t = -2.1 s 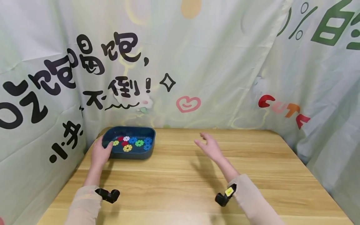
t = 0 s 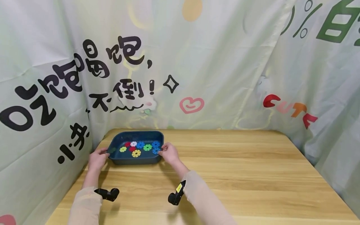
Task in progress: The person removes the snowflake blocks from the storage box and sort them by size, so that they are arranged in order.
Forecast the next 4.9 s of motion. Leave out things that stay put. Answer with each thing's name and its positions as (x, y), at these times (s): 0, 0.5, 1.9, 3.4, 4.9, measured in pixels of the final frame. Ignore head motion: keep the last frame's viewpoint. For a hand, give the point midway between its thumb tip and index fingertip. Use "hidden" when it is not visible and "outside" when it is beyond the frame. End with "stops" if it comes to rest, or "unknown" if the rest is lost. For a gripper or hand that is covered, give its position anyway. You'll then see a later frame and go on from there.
dark blue storage box: (136, 148) (142, 151) (166, 169) (173, 180) (173, 180)
left hand: (110, 152) (115, 154) (138, 172) (148, 180) (149, 182)
right hand: (163, 152) (170, 154) (200, 175) (215, 170) (176, 171)

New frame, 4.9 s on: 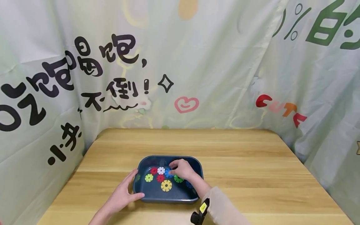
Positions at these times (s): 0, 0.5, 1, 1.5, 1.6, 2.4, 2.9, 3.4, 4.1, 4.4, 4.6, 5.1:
large blue snowflake block: (169, 174) (169, 176) (170, 177) (168, 176) (168, 176) (169, 164) (184, 152) (211, 154) (221, 177) (216, 180) stops
right hand: (171, 171) (170, 177) (170, 179) (169, 177) (168, 176) (172, 163) (188, 151) (216, 155) (225, 177) (221, 180) stops

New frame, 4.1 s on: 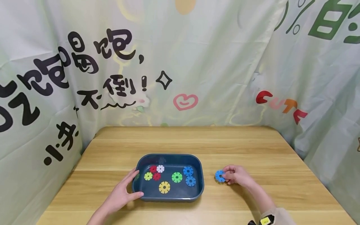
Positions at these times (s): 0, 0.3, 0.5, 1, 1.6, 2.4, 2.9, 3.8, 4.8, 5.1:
large blue snowflake block: (220, 176) (216, 179) stops
large blue snowflake block: (188, 171) (188, 171) (188, 171) (188, 171) (188, 171) (188, 171) (188, 171) hidden (180, 172) (179, 173)
right hand: (225, 175) (221, 178) (219, 179) (219, 178) (220, 178) (218, 164) (195, 162) (185, 172) (180, 172) (181, 174)

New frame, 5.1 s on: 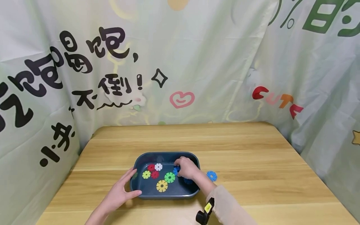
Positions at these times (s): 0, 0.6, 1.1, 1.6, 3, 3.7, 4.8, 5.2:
large blue snowflake block: (177, 171) (176, 172) (176, 169) (175, 165) (213, 148) (228, 159) (223, 175) (222, 175)
right hand: (178, 172) (176, 175) (176, 171) (174, 167) (214, 148) (229, 158) (226, 174) (226, 174)

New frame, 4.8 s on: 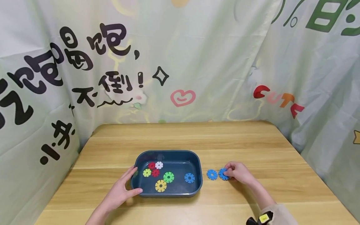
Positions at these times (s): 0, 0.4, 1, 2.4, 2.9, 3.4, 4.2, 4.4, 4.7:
right hand: (228, 173) (228, 173) (228, 174) (233, 154) (213, 147) (184, 153) (171, 165) (169, 169) (170, 173)

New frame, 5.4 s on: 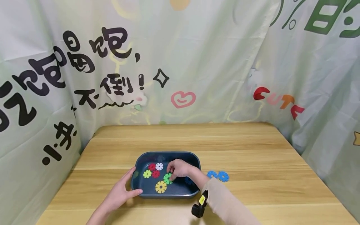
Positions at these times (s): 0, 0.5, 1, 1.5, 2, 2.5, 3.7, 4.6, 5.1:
large green snowflake block: (168, 179) (168, 179) (169, 179) (169, 177) (168, 170) (177, 162) (215, 157) (235, 165) (236, 172)
right hand: (171, 178) (171, 180) (172, 179) (173, 175) (172, 168) (181, 160) (221, 156) (242, 166) (242, 172)

